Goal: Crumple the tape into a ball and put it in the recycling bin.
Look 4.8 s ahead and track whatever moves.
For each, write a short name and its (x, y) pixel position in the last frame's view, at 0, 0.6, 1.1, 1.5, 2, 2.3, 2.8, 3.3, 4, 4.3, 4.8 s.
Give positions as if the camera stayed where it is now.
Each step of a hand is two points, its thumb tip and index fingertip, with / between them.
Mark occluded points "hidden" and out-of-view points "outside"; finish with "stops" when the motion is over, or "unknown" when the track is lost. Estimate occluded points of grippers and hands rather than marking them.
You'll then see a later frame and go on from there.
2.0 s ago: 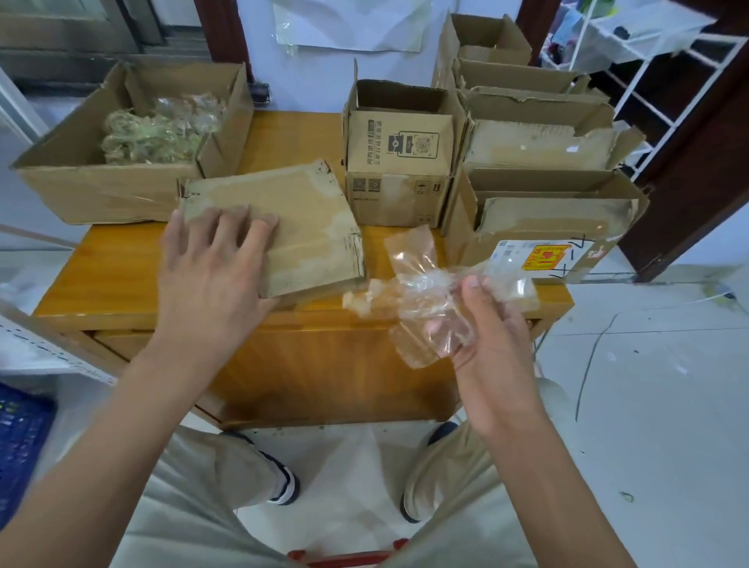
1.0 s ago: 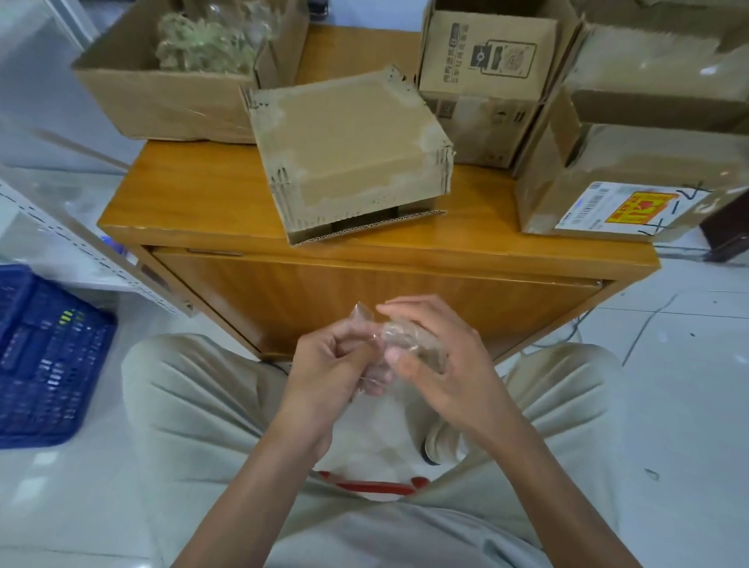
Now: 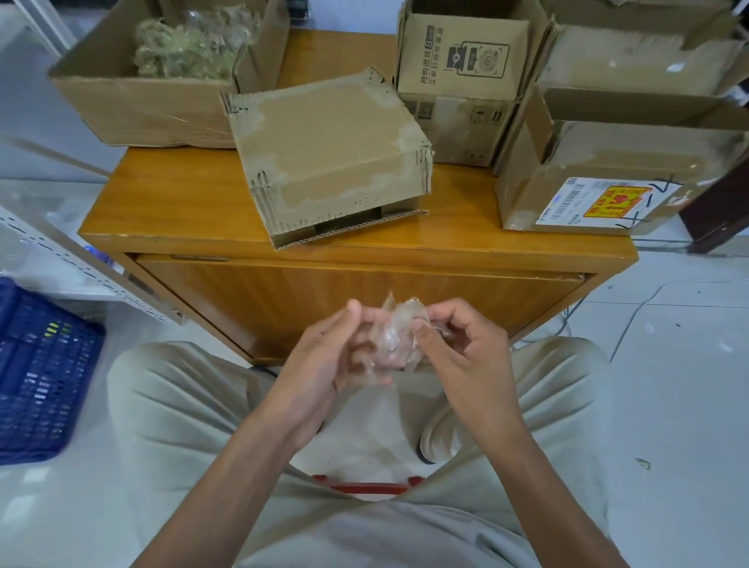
clear packing tape: (396, 336) (390, 332) (390, 333) (409, 345) (394, 352) (393, 337) (393, 330) (417, 326) (387, 320) (388, 289) (405, 272)
left hand: (355, 302)/(396, 325) (382, 324)/(380, 320) (391, 333)/(385, 327) (411, 346)/(414, 335) (382, 360)/(395, 330) (394, 343)/(392, 325) (388, 329)/(377, 333) (407, 350)/(410, 320) (387, 310)/(375, 319) (380, 293)/(378, 307) (396, 287)/(403, 227)
right hand: (416, 324)/(414, 327) (424, 333)/(405, 300) (421, 343)/(406, 318) (413, 333)/(417, 348) (411, 336)/(415, 361) (404, 328)/(409, 352) (407, 347)/(394, 315) (431, 313)/(413, 319) (407, 319)/(382, 305) (393, 301)/(379, 283) (416, 272)/(384, 275)

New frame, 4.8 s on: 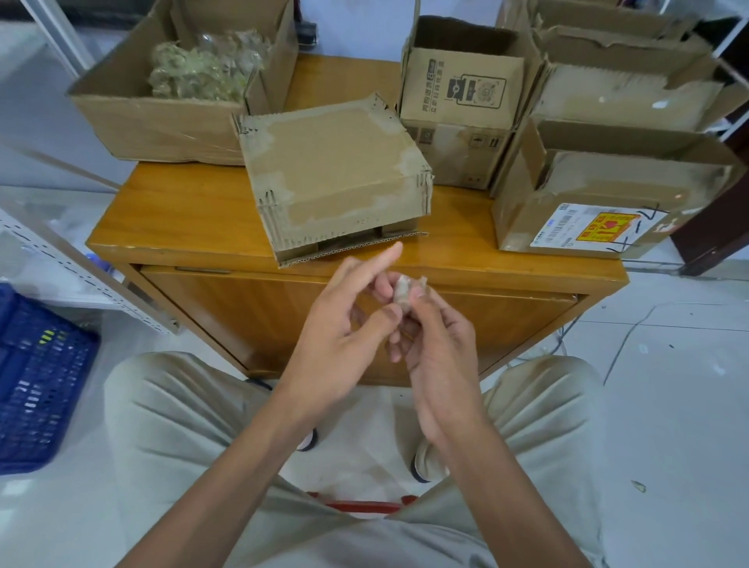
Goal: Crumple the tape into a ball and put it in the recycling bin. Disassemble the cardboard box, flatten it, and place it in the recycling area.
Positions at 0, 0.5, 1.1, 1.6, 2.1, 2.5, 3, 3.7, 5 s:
clear packing tape: (405, 289) (390, 265) (370, 255) (272, 101) (180, 53) hidden hidden hidden hidden
plain shallow cardboard box: (335, 179) (335, 179) (335, 179) (335, 179) (335, 179) (335, 179) (331, 175) (334, 167) (346, 147)
left hand: (396, 304)/(403, 246) (396, 268)/(396, 250) (378, 260)/(375, 211) (203, 83)/(219, 32) (128, 74)/(134, 47) (157, 97)/(168, 75) (333, 229)/(326, 155) (343, 223)/(313, 186) (290, 247)/(281, 285)
right hand: (415, 290)/(385, 292) (412, 265)/(396, 278) (373, 253)/(364, 266) (283, 97)/(277, 86) (173, 41)/(178, 45) (209, 73)/(204, 64) (362, 237)/(355, 165) (402, 199)/(418, 175) (400, 175)/(453, 54)

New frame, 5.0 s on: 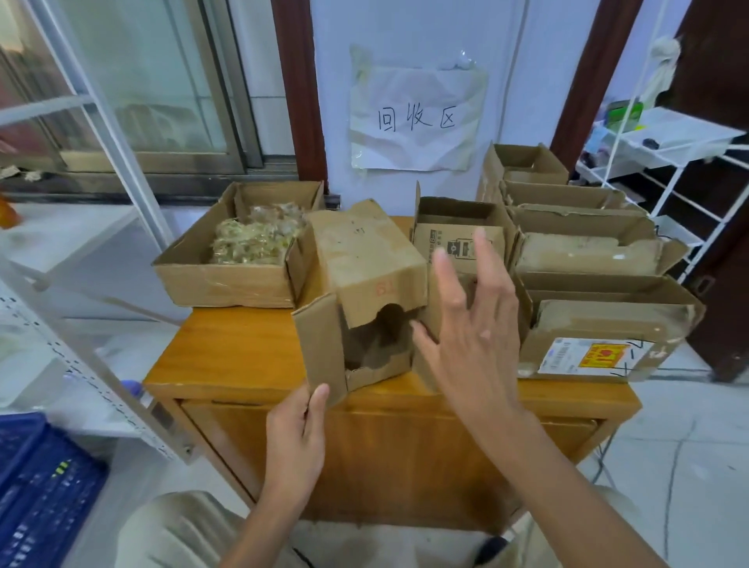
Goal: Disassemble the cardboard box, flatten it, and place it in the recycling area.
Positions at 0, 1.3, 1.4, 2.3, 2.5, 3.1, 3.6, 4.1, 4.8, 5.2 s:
plain shallow cardboard box: (369, 299) (354, 344) (355, 346) (304, 369) (312, 381) (332, 390) (343, 298) (388, 20) (401, 159) (398, 155)
left hand: (322, 385)/(313, 422) (265, 375)/(277, 349) (270, 390)/(274, 344) (227, 383)/(222, 344) (233, 397)/(230, 364) (287, 397)/(281, 368) (263, 326)/(268, 297) (324, 45)/(327, 21) (377, 186)/(359, 150) (373, 179)/(358, 144)
right hand: (415, 323)/(447, 251) (430, 358)/(437, 297) (425, 371)/(438, 312) (368, 351)/(356, 323) (355, 387)/(347, 352) (392, 388)/(393, 350) (398, 323)/(443, 274) (414, 63)/(471, 11) (425, 165)/(468, 133) (421, 166)/(458, 142)

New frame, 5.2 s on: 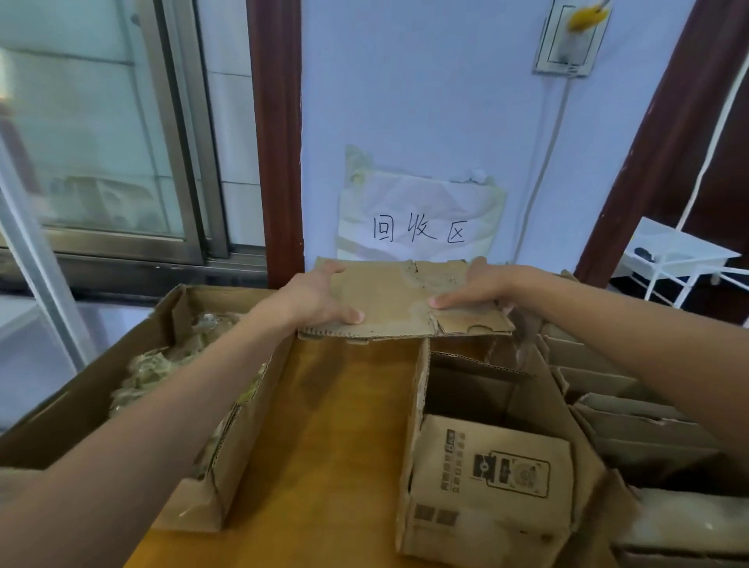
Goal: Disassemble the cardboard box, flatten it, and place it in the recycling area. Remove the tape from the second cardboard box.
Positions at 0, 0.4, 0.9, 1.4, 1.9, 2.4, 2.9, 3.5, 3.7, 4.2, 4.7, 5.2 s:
plain shallow cardboard box: (404, 300) (406, 283) (389, 334) (387, 356) (381, 358) (409, 478) stops
printed SF Express cardboard box: (491, 457) (491, 457) (491, 457) (491, 457) (491, 457) (491, 457) (476, 525) outside outside outside outside outside
left hand: (365, 317)/(346, 263) (360, 292)/(343, 244) (373, 346)/(348, 314) (381, 371)/(369, 341) (380, 371)/(368, 343) (382, 336)/(375, 317) (400, 436)/(408, 450) (300, 566)/(328, 564) (325, 549)/(338, 486) (306, 538)/(307, 461) outside outside
right hand: (429, 303)/(474, 268) (428, 288)/(461, 273) (416, 328)/(444, 318) (415, 357)/(417, 350) (425, 358)/(420, 352) (453, 329)/(435, 317) (474, 431)/(452, 429) outside/(399, 451) outside/(392, 421) outside/(397, 423) outside/(556, 487) outside

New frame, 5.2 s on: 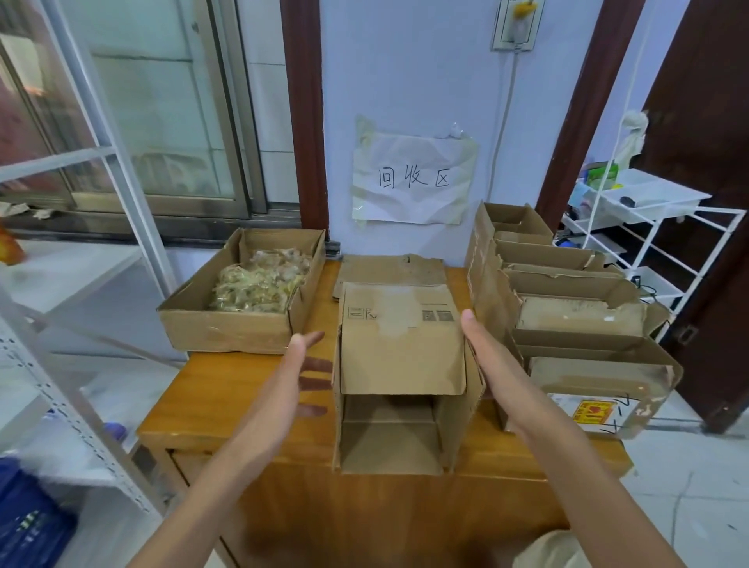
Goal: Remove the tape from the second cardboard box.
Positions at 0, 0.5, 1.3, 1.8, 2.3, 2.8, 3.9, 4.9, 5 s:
printed SF Express cardboard box: (400, 375) (389, 373) (365, 374) (374, 368) (381, 368) (381, 370) (379, 373) (389, 385) (390, 383)
left hand: (297, 317)/(325, 327) (376, 314)/(378, 306) (400, 406)/(402, 310) (392, 445)/(401, 344) (392, 453)/(400, 346) (397, 450)/(401, 344) (405, 449)/(401, 345) (449, 432)/(415, 350) (454, 427)/(422, 332)
right hand: (472, 309)/(446, 321) (457, 349)/(467, 315) (412, 391)/(426, 367) (425, 398)/(439, 394) (437, 408)/(442, 402) (425, 396)/(443, 396) (428, 380)/(470, 400) (444, 359)/(469, 390) (451, 363)/(466, 393)

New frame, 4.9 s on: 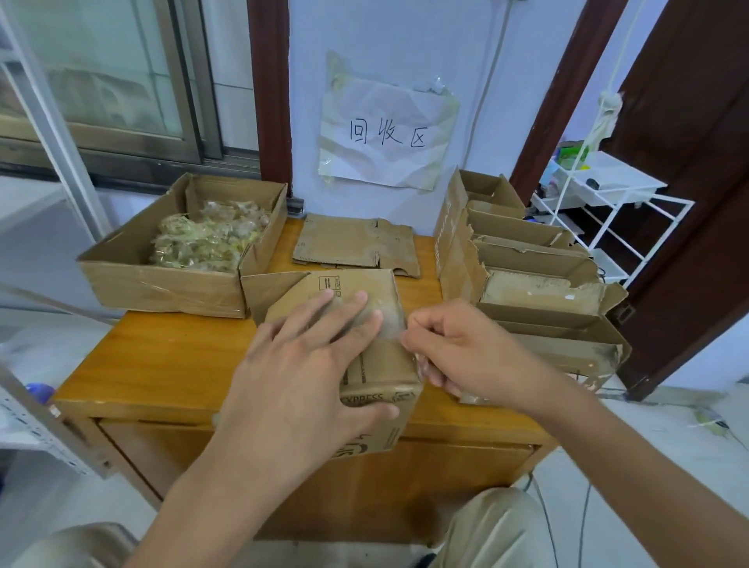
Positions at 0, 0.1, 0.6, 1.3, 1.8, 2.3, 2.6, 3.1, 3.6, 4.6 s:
printed SF Express cardboard box: (345, 357) (345, 356) (345, 358) (350, 357) (350, 357) (346, 379) (345, 379) (326, 381) (335, 396) (366, 381)
left hand: (406, 411)/(375, 320) (411, 406)/(384, 302) (403, 409)/(373, 328) (420, 394)/(385, 299) (411, 409)/(354, 345) (428, 324)/(388, 261) (424, 325)/(387, 263) (384, 285)/(373, 280) (383, 278)/(363, 273) (269, 296)/(261, 338)
right hand: (406, 332)/(430, 365) (413, 336)/(426, 369) (396, 325)/(436, 346) (391, 311)/(424, 342) (414, 314)/(420, 343) (414, 309)/(419, 338) (401, 281)/(412, 308) (389, 290)/(400, 326) (395, 296)/(407, 328) (284, 271)/(309, 274)

